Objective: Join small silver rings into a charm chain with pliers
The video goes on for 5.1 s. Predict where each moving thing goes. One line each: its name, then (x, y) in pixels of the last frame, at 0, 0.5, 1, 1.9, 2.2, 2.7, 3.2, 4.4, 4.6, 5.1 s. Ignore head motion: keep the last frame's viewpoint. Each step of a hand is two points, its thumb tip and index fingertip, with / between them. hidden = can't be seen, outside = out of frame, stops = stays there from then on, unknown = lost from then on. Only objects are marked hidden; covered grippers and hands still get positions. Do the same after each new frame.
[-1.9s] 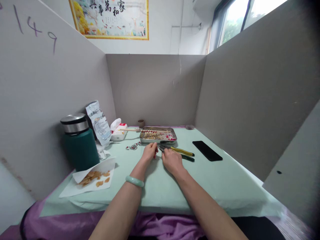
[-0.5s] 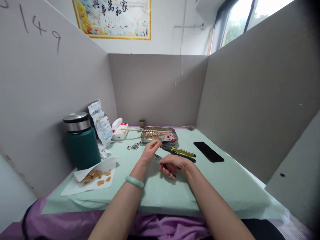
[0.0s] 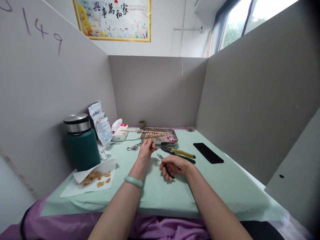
small black-handled pliers: (166, 165) (165, 151) (164, 151) (164, 150) (164, 150) (164, 150) (163, 150) (165, 153) (165, 148) (164, 149)
small silver ring chain piece: (152, 141) (160, 144) stops
left hand: (153, 139)/(154, 143) (160, 144)/(160, 148) (161, 146)/(161, 148) (160, 145)/(160, 149) (159, 145)/(160, 149) (159, 145)/(160, 149) (161, 146)/(160, 151) (159, 144)/(159, 148) stops
right hand: (162, 162)/(161, 170) (163, 152)/(162, 157) (164, 152)/(165, 158) (164, 151)/(165, 158) (164, 152)/(165, 158) (164, 153)/(165, 158) (164, 154)/(164, 160) (169, 145)/(163, 147) (165, 149)/(163, 154) (164, 151)/(165, 157)

